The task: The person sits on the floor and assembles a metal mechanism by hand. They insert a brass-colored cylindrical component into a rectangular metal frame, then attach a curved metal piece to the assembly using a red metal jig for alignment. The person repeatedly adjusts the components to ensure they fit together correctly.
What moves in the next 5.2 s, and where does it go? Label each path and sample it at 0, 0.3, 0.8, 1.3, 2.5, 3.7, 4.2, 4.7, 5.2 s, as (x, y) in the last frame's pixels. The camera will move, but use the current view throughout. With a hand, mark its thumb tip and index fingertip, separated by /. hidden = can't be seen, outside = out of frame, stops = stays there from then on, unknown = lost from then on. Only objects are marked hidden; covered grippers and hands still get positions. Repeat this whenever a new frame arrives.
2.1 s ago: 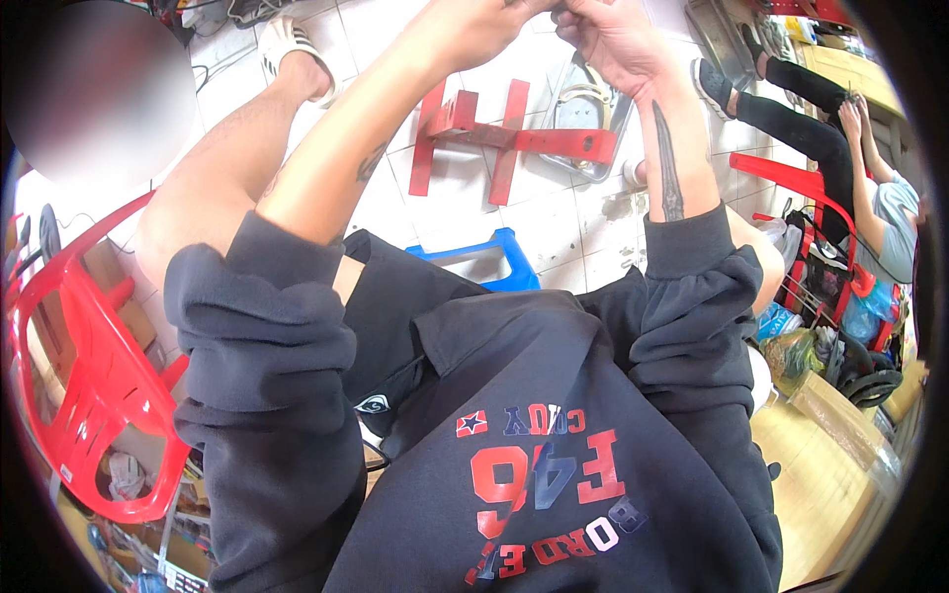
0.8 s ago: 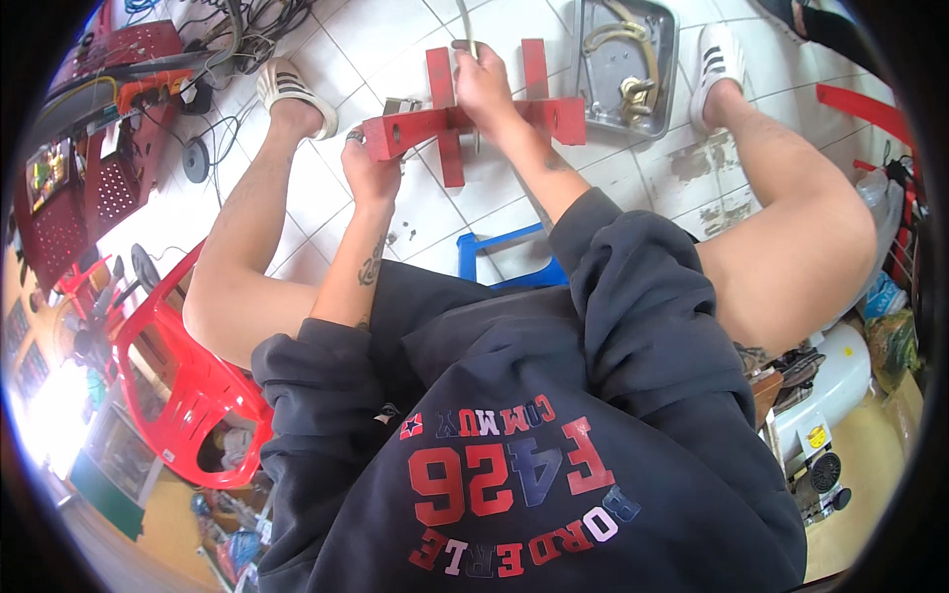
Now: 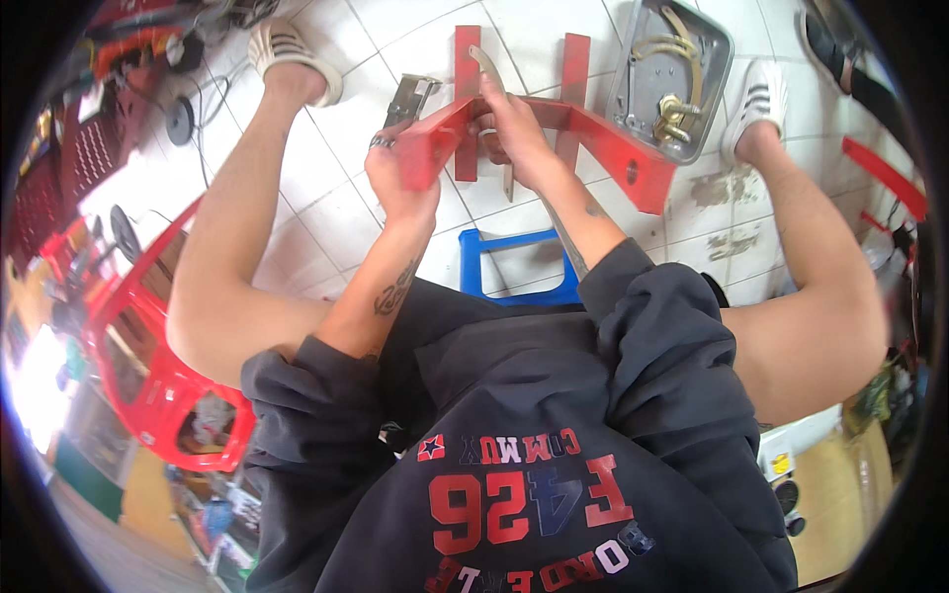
curved brass-colored metal strip: (495, 98) (485, 93) (473, 94) (475, 93) (500, 118) stops
left hand: (424, 138)/(418, 127) (439, 125)/(446, 129) (433, 123)/(440, 124) (437, 115)/(444, 116) (444, 132)/(442, 112) (473, 122)/(451, 120) (423, 133)/(425, 116) (432, 128)/(421, 118) (433, 125)/(420, 120)
right hand: (483, 80)/(477, 110) (475, 84)/(471, 108) (478, 94)/(478, 119) (477, 90)/(473, 115) (474, 89)/(475, 111) (466, 109)/(464, 124) stops

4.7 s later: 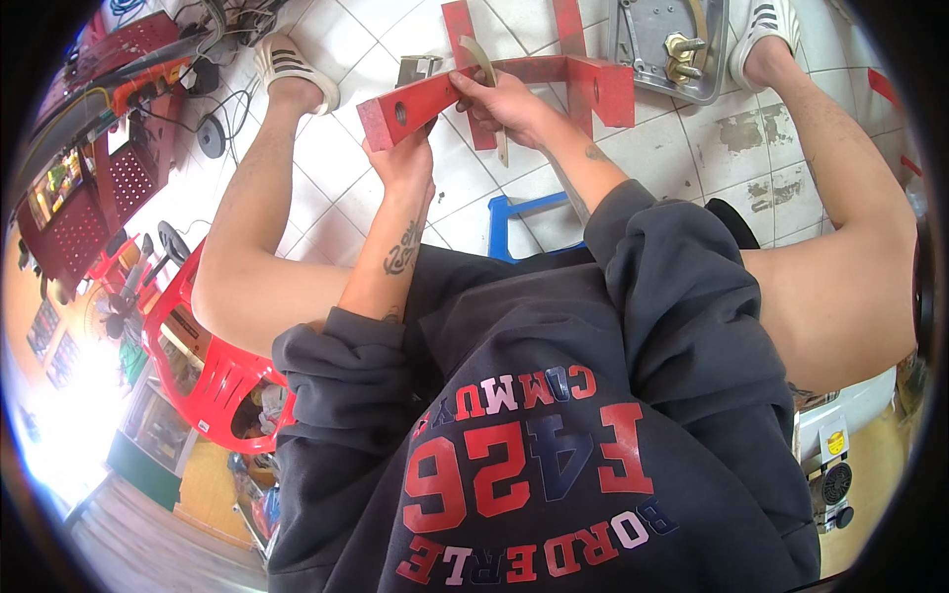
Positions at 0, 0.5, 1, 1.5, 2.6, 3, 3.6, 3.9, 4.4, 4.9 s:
left hand: (420, 100)/(409, 92) (420, 96)/(409, 94) (412, 93)/(402, 88) (415, 92)/(409, 85) (416, 93)/(409, 85) (418, 92)/(409, 87) (415, 90)/(406, 85) (416, 90)/(405, 86) (416, 87)/(410, 85) (457, 112)/(444, 95)

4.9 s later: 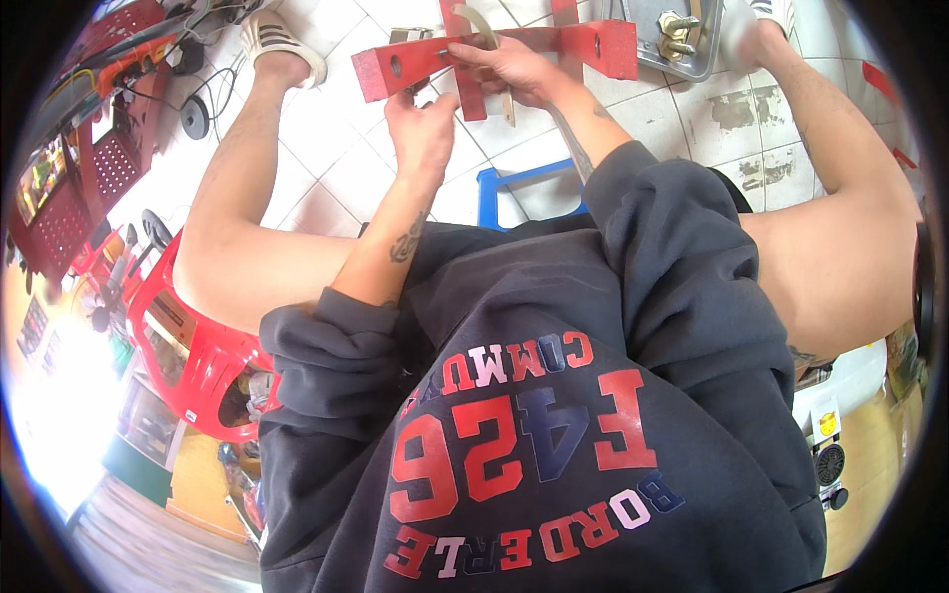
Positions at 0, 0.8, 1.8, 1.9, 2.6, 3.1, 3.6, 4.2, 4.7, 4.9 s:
curved brass-colored metal strip: (491, 42) (458, 18) (471, 19) (461, 22) (453, 19) (453, 23) (437, 25) outside outside outside
left hand: (452, 76)/(438, 60) (450, 68)/(437, 59) (459, 62)/(436, 54) (456, 62)/(435, 56) (462, 54)/(438, 51) (465, 55)/(440, 53) (455, 55)/(436, 53) (450, 59)/(430, 58) (426, 68)/(411, 58) (437, 68)/(419, 59)
right hand: (452, 44)/(453, 58) outside outside outside outside outside outside outside outside outside

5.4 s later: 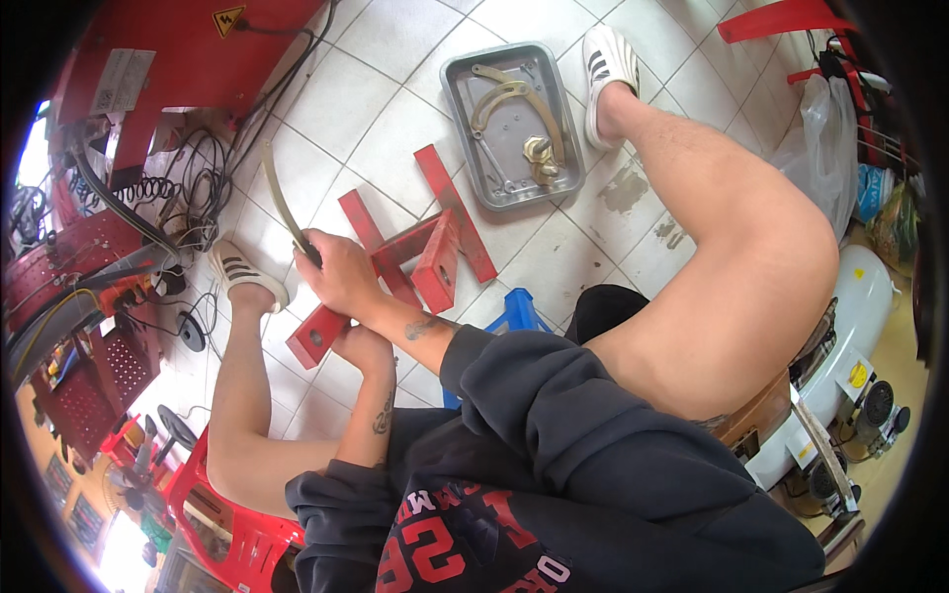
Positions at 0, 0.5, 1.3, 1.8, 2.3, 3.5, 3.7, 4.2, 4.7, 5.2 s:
curved brass-colored metal strip: (288, 219) (303, 216) (250, 263) (366, 199) (340, 199) (353, 240) (356, 239) (367, 225) (364, 228) (349, 241)
right hand: (301, 250)/(309, 247) (310, 230)/(324, 226) (258, 269)/(288, 255) (364, 212)/(378, 211) (332, 218)/(353, 215) (314, 191)/(337, 193) (316, 188)/(339, 191) (333, 174)/(354, 183) (330, 177)/(347, 187) (306, 195)/(329, 196)

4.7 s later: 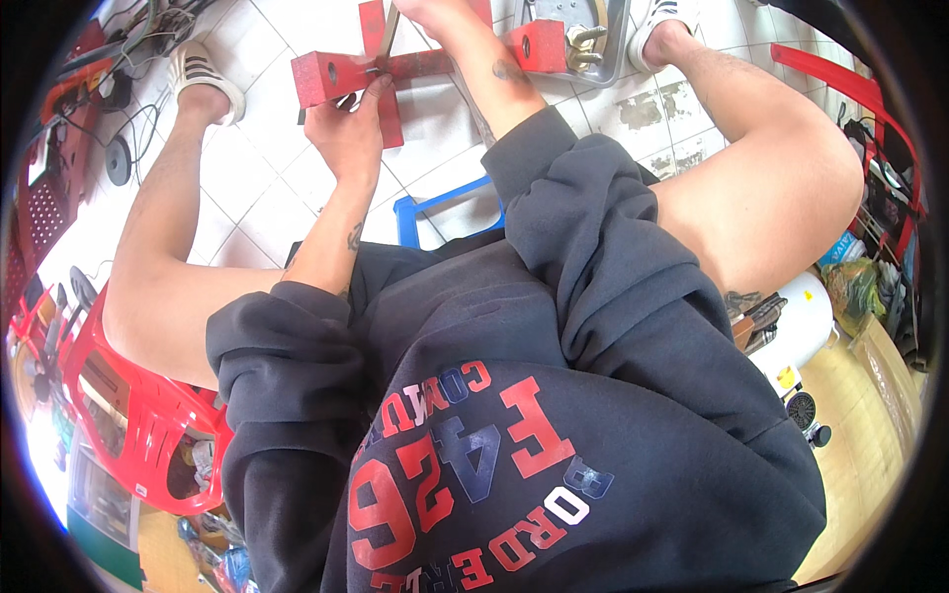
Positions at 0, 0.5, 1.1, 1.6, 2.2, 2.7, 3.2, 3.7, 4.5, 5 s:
curved brass-colored metal strip: (391, 24) (370, 30) outside outside (367, 9) (376, 14) (376, 23) (380, 49) hidden hidden
left hand: (384, 77)/(365, 72) (379, 69)/(361, 71) (369, 61)/(357, 73) (329, 73)/(329, 68) (363, 66)/(351, 77) (366, 63)/(354, 76) (381, 60)/(364, 70) (393, 75)/(381, 82) (385, 77)/(376, 86) (386, 82)/(375, 84)
right hand: outside outside outside/(339, 11) (314, 11)/(334, 14) outside outside unknown

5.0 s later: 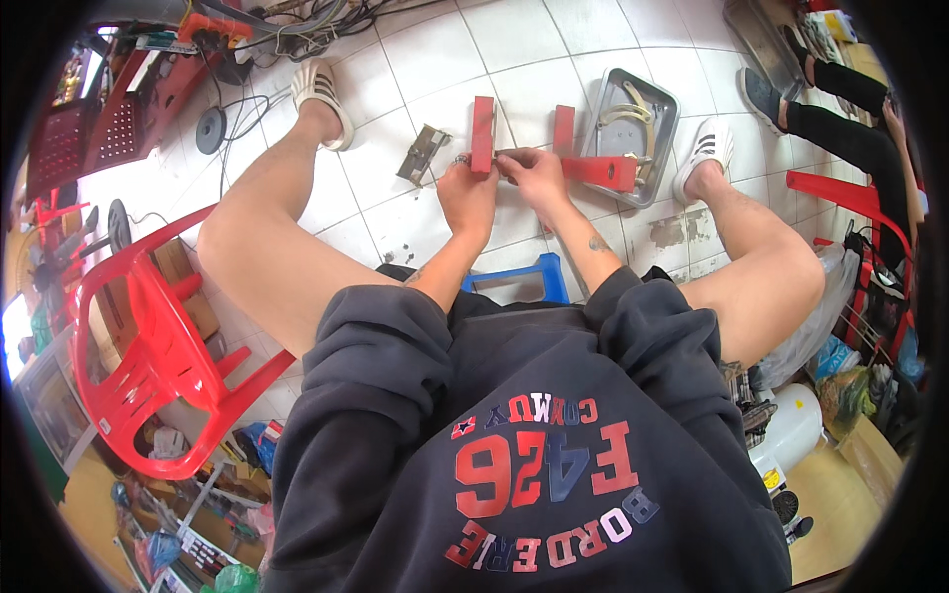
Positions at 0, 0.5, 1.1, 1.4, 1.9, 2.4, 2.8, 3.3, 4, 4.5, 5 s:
left hand: (493, 165)/(483, 163) (493, 164)/(482, 161) (495, 166)/(483, 156) (496, 162)/(485, 157) (499, 164)/(488, 157) (498, 167)/(491, 163) (498, 168)/(489, 162) (482, 175)/(483, 157) (469, 164)/(483, 156) (422, 153)/(415, 156) (415, 149)/(406, 151)
right hand: (501, 158)/(498, 156) (499, 157)/(495, 150) (505, 159)/(502, 151) (508, 155)/(504, 152) (518, 135)/(512, 159) (515, 161)/(510, 157) (513, 150)/(505, 156) (506, 160)/(500, 165) (500, 150)/(491, 152) stops

